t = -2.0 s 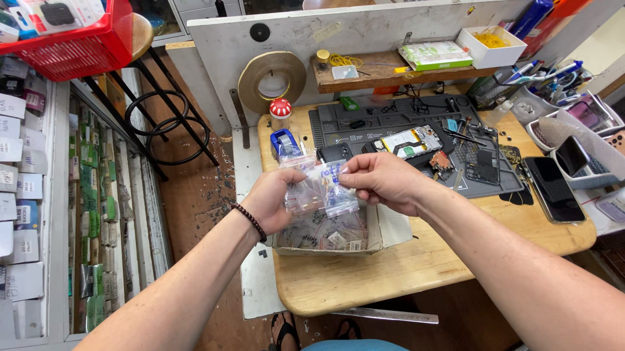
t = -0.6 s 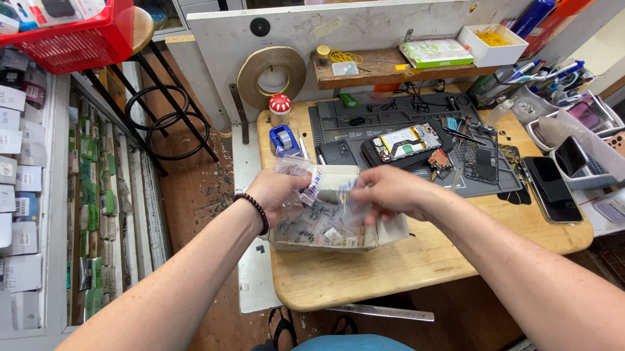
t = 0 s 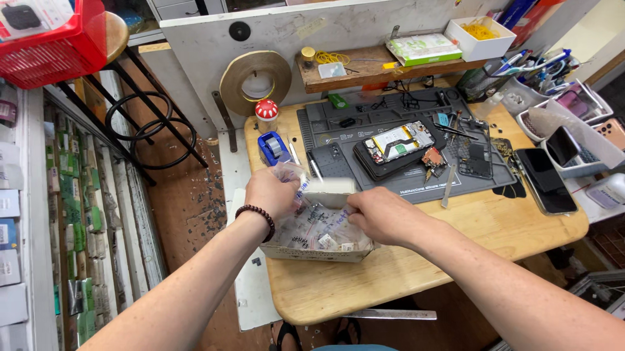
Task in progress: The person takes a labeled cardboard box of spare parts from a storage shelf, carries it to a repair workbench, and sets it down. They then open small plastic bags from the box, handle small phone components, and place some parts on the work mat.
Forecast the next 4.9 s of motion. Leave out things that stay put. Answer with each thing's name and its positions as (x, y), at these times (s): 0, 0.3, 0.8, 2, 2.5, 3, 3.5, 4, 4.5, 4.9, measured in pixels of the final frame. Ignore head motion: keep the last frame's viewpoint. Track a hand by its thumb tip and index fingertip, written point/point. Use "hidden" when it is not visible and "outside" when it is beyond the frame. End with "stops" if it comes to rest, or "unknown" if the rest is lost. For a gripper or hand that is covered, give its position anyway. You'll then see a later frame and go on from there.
white cardboard parts box: (317, 228) (320, 215) (348, 196) (351, 212) stops
bunch of small plastic parts bags: (291, 181) (300, 164) (351, 139) (335, 145) (326, 143) (328, 155) (328, 153) (315, 147) (320, 149) (316, 146)
small zip bag with barcode label: hidden hidden hidden hidden hidden (353, 187) (353, 190) (371, 172) (358, 170) (351, 164)
left hand: (297, 183)/(298, 178) (306, 166)/(313, 161) (358, 141)/(359, 140) (348, 139)/(358, 135) (342, 140)/(346, 143) (348, 165)/(344, 163) (345, 161)/(342, 161) (333, 150)/(335, 147) (345, 152)/(345, 147) (339, 153)/(340, 141)
right hand: (350, 219)/(355, 216) (357, 216)/(361, 213) (385, 208)/(393, 211) (363, 132)/(359, 131) (355, 220)/(355, 209) (367, 180)/(366, 183) (358, 190)/(360, 188) (382, 168)/(380, 173) (364, 165)/(364, 162) (365, 179)/(360, 168)

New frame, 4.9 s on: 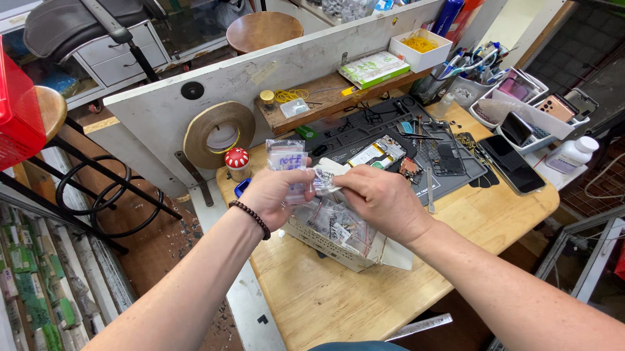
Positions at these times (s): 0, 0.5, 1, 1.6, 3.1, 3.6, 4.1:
bunch of small plastic parts bags: (289, 171) (297, 166) (307, 163) (315, 160) (299, 168) (315, 186) (325, 190)
small zip bag with barcode label: (327, 181) (356, 176) (345, 202) (339, 214) (346, 200) (345, 188) (341, 180)
left hand: (313, 173)/(311, 160) (312, 174)/(314, 162) (324, 172)/(326, 163) (327, 174)/(327, 164) (313, 161)/(318, 158) (326, 173)/(343, 175) (341, 196)/(350, 184)
right hand: (344, 192)/(337, 183) (366, 170)/(365, 176) (349, 198)/(349, 202) (342, 201)/(345, 211) (353, 188)/(354, 196) (354, 177)/(354, 185) (350, 177)/(350, 185)

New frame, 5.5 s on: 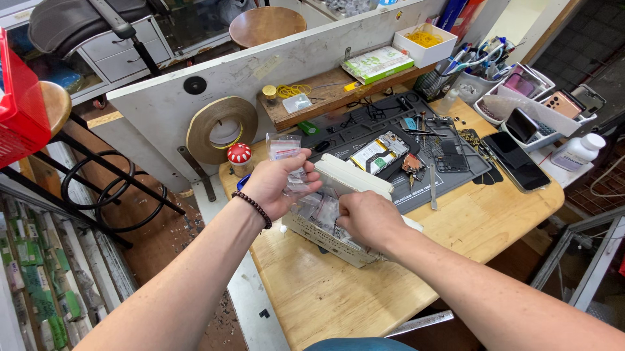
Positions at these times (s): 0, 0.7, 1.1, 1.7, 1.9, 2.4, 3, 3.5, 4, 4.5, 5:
bunch of small plastic parts bags: (290, 164) (286, 168) (307, 173) (298, 167) (299, 169) (313, 188) (307, 187) (302, 187) (301, 183) (307, 179) (307, 179)
small clear zip bag: hidden (341, 160) (317, 179) hidden hidden hidden hidden hidden hidden hidden hidden
small zip bag with white label: hidden hidden hidden hidden (356, 220) (349, 189) (345, 177) (350, 179) (341, 193) (336, 174) (337, 187)
left hand: (301, 156)/(307, 153) (300, 151)/(306, 151) (314, 143)/(323, 158) (309, 161)/(316, 157) (313, 162)/(320, 159) (333, 181)/(333, 187) (329, 191)/(331, 182) (318, 191)/(325, 178) (322, 193)/(324, 177) (323, 181)/(329, 165) (325, 174)/(328, 166)
right hand: (339, 223)/(345, 217) (362, 159)/(362, 162) (326, 182)/(326, 175) (357, 239)/(356, 235) (367, 210)/(369, 210) (363, 181)/(365, 182) (358, 173)/(352, 171) (361, 174)/(353, 167) (355, 188)/(351, 187) (346, 178)/(342, 158) (343, 183)/(337, 178)

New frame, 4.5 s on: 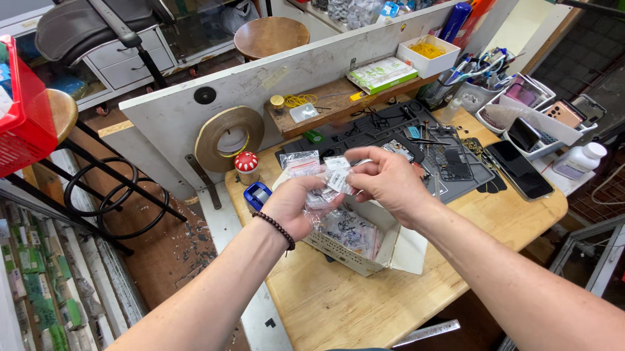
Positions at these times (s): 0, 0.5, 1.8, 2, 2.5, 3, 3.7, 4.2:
bunch of small plastic parts bags: (310, 180) (309, 181) (297, 179) (296, 179) (318, 188) (311, 185) (299, 175) (298, 175)
small zip bag with orange part: hidden hidden hidden (339, 210) (336, 196) (338, 180) (314, 182) (312, 183)
left hand: (325, 183)/(331, 167) (327, 176)/(330, 168) (302, 160)/(313, 168) (303, 161)/(314, 169) (334, 179)/(339, 182) (317, 165)/(337, 167) (303, 161)/(316, 160) (304, 161)/(314, 159)
right hand: (348, 180)/(344, 160) (345, 184)/(339, 179) (339, 231)/(335, 223) (351, 211)/(351, 211) (345, 183)/(348, 185) (352, 161)/(353, 164) (317, 216)/(310, 202) (331, 199)/(328, 194)

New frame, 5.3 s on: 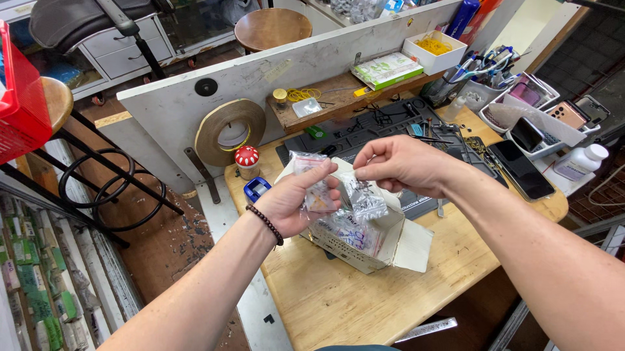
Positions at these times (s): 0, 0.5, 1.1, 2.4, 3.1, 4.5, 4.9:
bunch of small plastic parts bags: (314, 182) (314, 184) (312, 179) (294, 175) (310, 182) (273, 177) (290, 178)
small zip bag with black writing: (364, 198) (343, 171) (345, 176) hidden hidden hidden hidden
small zip bag with blue writing: (353, 234) (353, 234) (353, 234) (347, 232) (355, 215) hidden hidden
small clear zip bag: hidden hidden hidden hidden hidden (312, 204) (315, 166)
left hand: (325, 165)/(333, 169) (325, 161)/(331, 168) (333, 178)/(332, 169) (300, 162)/(311, 164) (325, 166)/(328, 170) (284, 168)/(284, 161) (298, 156)/(302, 160)
right hand: (358, 173)/(357, 171) (351, 169)/(348, 165) (361, 162)/(350, 155) (360, 233)/(355, 225) (362, 197)/(353, 193) (333, 211)/(330, 208) (324, 159)/(320, 158)

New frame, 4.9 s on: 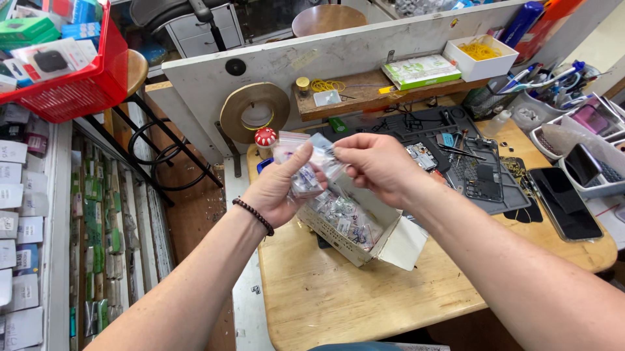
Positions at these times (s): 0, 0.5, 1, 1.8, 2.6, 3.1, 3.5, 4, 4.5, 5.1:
small zip bag with printed sticker: hidden hidden (345, 185) (355, 156) (340, 169) (334, 168) (338, 169) (334, 159) (334, 173) (325, 164)
left hand: (307, 145)/(314, 150) (299, 160)/(302, 147) (298, 147)/(301, 151) (318, 161)/(316, 152) (321, 170)/(322, 158) (310, 167)/(312, 154) (311, 165)/(312, 155) (309, 165)/(309, 154) (326, 168)/(324, 158) (316, 169)/(313, 155)
right hand: (335, 152)/(333, 152) (330, 207)/(326, 186) (359, 182)/(359, 177) (362, 143)/(353, 142) (344, 154)/(337, 153) (360, 152)/(350, 154) (351, 159)/(343, 152) (343, 151)/(335, 142) (338, 163)/(321, 140) (337, 148)/(332, 145)

